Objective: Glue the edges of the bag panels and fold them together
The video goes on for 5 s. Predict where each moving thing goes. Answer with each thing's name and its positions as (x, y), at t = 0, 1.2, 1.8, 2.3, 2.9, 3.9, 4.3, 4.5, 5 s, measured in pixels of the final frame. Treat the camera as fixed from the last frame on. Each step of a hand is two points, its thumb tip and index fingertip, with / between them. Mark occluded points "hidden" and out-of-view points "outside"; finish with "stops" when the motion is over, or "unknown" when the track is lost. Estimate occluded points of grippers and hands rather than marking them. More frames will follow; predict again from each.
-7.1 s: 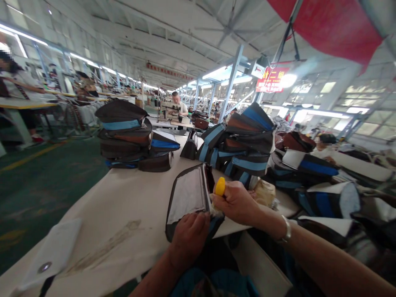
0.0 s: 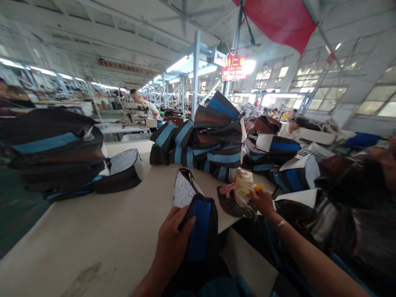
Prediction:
yellow-handled glue brush: (256, 191) (230, 184) (213, 186) (218, 191) (194, 203) (222, 171) (247, 186) (238, 194) (222, 208)
dark bag with royal blue stripe: (195, 219) (198, 219) (197, 217) (176, 223) (167, 224) (159, 247) (139, 233) (140, 242) (135, 242)
left hand: (193, 218)/(196, 211) (202, 217)/(206, 208) (204, 225)/(212, 213) (165, 220)/(162, 211) (159, 243)/(157, 228) (132, 224)/(142, 210) (97, 209)/(103, 206) (129, 250)/(122, 237) (172, 243)/(155, 236)
right hand: (249, 186)/(249, 191) (227, 186)/(233, 191) (213, 190)/(220, 194) (216, 181)/(224, 194) (197, 192)/(204, 205) (209, 170)/(208, 171) (244, 185)/(245, 185) unknown

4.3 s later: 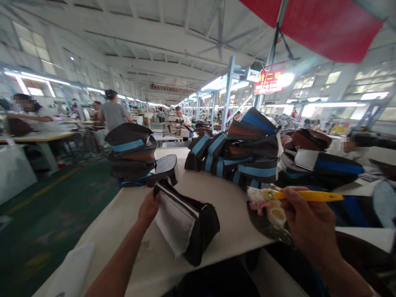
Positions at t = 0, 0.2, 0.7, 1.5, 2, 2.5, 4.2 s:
yellow-handled glue brush: (292, 196) (282, 202) (264, 213) (227, 201) (227, 216) (219, 204) (242, 219)
dark bag with royal blue stripe: (186, 221) (188, 228) (186, 226) (198, 236) (197, 234) (203, 230) (210, 235)
left hand: (161, 194)/(163, 194) (181, 231)/(175, 220) (214, 236)/(200, 226) (208, 236)/(202, 246) (208, 234)/(204, 240) (218, 236)/(216, 243) (194, 254)/(192, 239)

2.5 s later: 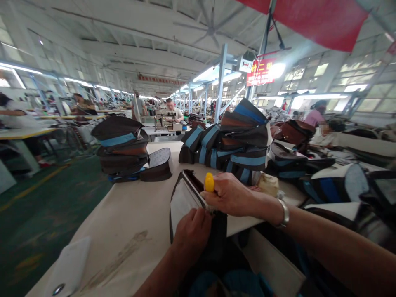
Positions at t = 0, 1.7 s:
yellow-handled glue brush: (209, 186) (230, 200)
dark bag with royal blue stripe: (195, 213) (202, 217)
left hand: (209, 216)/(208, 222) (187, 234)/(185, 221)
right hand: (206, 193)/(217, 198) (234, 198)/(232, 200)

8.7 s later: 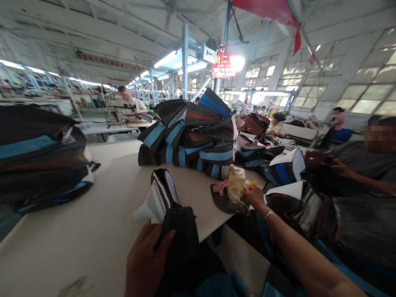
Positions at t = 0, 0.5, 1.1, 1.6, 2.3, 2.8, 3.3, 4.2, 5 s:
yellow-handled glue brush: (249, 186) (240, 173) (199, 202) (222, 194) (187, 194) (211, 192) (199, 208) (161, 193) (215, 186)
dark bag with blue stripe and floral lining: (170, 214) (174, 224) (176, 229) (178, 230) (180, 230) (153, 243) (150, 247) (150, 270) (141, 245)
left hand: (172, 233)/(173, 227) (179, 233)/(183, 224) (183, 239)/(188, 234) (184, 236)/(188, 226) (198, 245)/(206, 230) (118, 258)/(111, 253) (132, 263)/(132, 245) (124, 262)/(135, 235) (96, 217)/(101, 212)
right hand: (240, 187)/(245, 189) (232, 176)/(231, 181) (195, 211)/(195, 214) (210, 203)/(213, 207) (190, 211)/(194, 212) (203, 187)/(207, 188) (191, 205)/(194, 208) (143, 199)/(146, 207) (211, 178)/(215, 184)

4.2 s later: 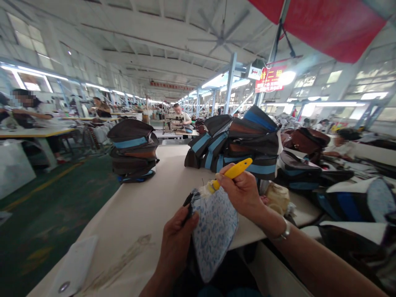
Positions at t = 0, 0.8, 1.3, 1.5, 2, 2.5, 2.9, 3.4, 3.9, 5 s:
yellow-handled glue brush: (226, 177) (263, 182) (261, 192) (260, 195) (238, 186) (237, 197) (248, 198) (243, 221) (251, 222) (238, 199)
dark bag with blue stripe and floral lining: (212, 227) (194, 219) (190, 212) (191, 214) (197, 222) (198, 223) (200, 223) (201, 223) (202, 222) (208, 222)
left hand: (199, 214)/(200, 204) (171, 189)/(171, 187) (223, 242)/(207, 217) (215, 222)/(216, 214) (213, 228)/(215, 230) (211, 223)/(213, 224) (220, 231)/(222, 226) (225, 232)/(225, 233) (221, 228)/(222, 227) (193, 216)/(194, 210)
right hand: (216, 177)/(215, 183) (261, 175)/(263, 181) unknown

